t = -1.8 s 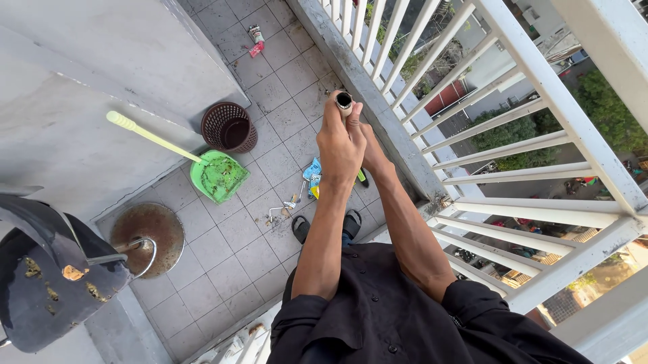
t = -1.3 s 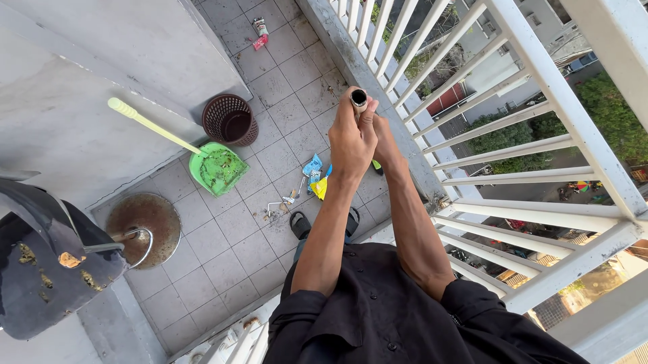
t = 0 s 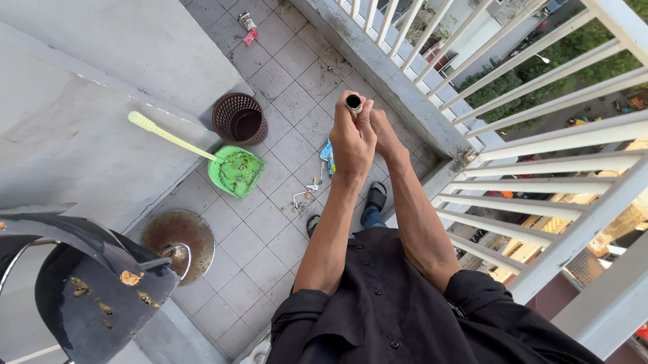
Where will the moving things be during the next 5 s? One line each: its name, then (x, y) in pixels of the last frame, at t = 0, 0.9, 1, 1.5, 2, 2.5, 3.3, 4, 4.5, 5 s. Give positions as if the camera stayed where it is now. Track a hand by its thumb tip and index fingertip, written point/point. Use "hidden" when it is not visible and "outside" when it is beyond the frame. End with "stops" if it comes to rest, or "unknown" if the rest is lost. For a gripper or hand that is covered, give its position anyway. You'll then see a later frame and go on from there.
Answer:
broom with metal handle and green head: (353, 107) (310, 141) (311, 141) (342, 134) (390, 113) (413, 108) (388, 99) (450, 105) (546, 95) (581, 98)
left hand: (368, 103)/(356, 95) (316, 148)/(305, 138) (314, 148)/(304, 139) (347, 143)/(336, 128) (403, 122)/(397, 105) (433, 113)/(426, 100) (406, 105)/(401, 92) (469, 116)/(471, 96) (580, 100)/(588, 83) (615, 102)/(624, 89)
right hand: (350, 121)/(357, 121) (310, 155)/(317, 150) (311, 155)/(317, 153) (333, 147)/(336, 155) (375, 136)/(381, 132) (394, 130)/(398, 123) (362, 131)/(371, 121) (409, 126)/(412, 126) (490, 113)/(498, 110) (526, 113)/(532, 111)

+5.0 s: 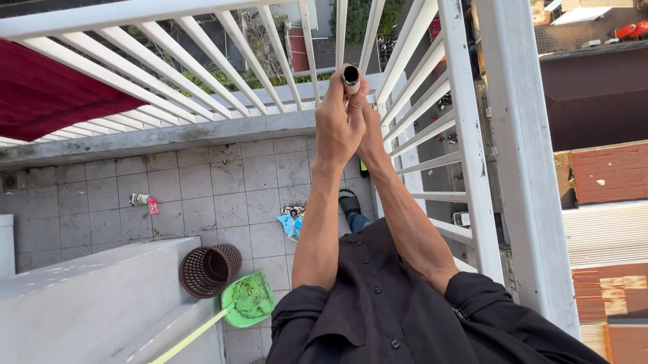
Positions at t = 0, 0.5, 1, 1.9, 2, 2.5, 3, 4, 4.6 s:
broom with metal handle and green head: (351, 82) (338, 82) (314, 88) (319, 81) (318, 81) (318, 80) (287, 87) (204, 150) (200, 199)
left hand: (362, 86)/(357, 72) (349, 82)/(343, 72) (324, 85)/(318, 76) (330, 82)/(324, 72) (329, 83)/(323, 71) (329, 81)/(328, 75) (295, 82)/(292, 80) (200, 144)/(189, 142) (197, 200)/(182, 201)
right hand: (340, 112)/(344, 103) (334, 108)/(334, 101) (313, 113)/(314, 103) (316, 111)/(317, 98) (317, 110)/(319, 97) (321, 102)/(320, 89) (294, 109)/(295, 100) (224, 162)/(221, 155) (225, 210)/(224, 199)

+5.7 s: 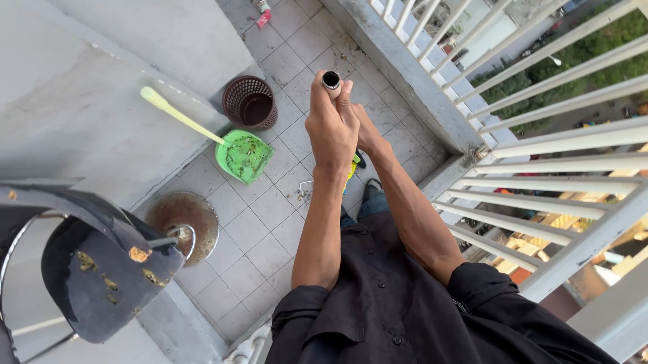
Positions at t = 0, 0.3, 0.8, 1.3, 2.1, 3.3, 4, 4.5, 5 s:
broom with metal handle and green head: (332, 86) (340, 83) (361, 76) (354, 86) (291, 130) (321, 141) (305, 134) (267, 149) (257, 160)
left hand: (347, 83)/(330, 73) (353, 83)/(338, 74) (380, 72)/(366, 66) (371, 83)/(356, 76) (291, 137)/(278, 130) (325, 155)/(320, 144) (306, 147)/(298, 133) (262, 160)/(249, 149) (245, 177)/(231, 166)
right hand: (328, 121)/(334, 116) (336, 115)/(339, 114) (355, 101)/(357, 99) (353, 114)/(356, 110) (300, 152)/(306, 144) (320, 158)/(323, 152) (306, 151)/(314, 148) (275, 163)/(283, 159) (268, 173)/(278, 171)

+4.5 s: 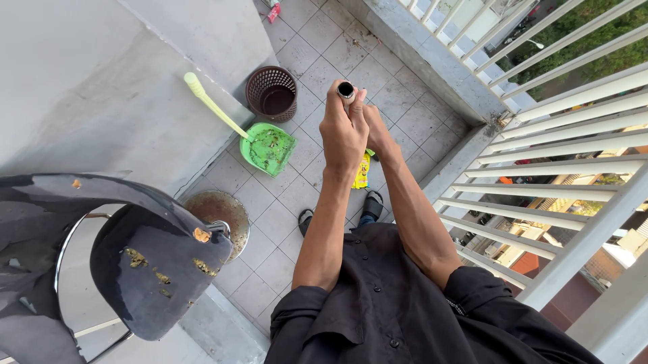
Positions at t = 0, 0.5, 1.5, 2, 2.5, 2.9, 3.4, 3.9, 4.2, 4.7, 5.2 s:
broom with metal handle and green head: (346, 96) (336, 109) (370, 99) (358, 109) (331, 124) (315, 133) (309, 141) (315, 138) (326, 136) (323, 136) (306, 132)
left hand: (361, 93)/(347, 84) (348, 110)/(333, 101) (388, 99)/(377, 92) (375, 109)/(363, 103) (345, 128)/(334, 123) (329, 139)/(315, 133) (320, 147)/(307, 142) (330, 142)/(318, 136) (341, 137)/(335, 134) (338, 136)/(330, 133) (320, 132)/(307, 127)
right hand: (342, 120)/(348, 116) (333, 132)/(342, 130) (363, 118)/(366, 115) (351, 130)/(352, 126) (331, 151)/(331, 139) (320, 160)/(318, 149) (311, 160)/(310, 157) (321, 154)/(319, 146) (330, 143)/(325, 131) (329, 148)/(321, 130) (312, 157)/(308, 140)

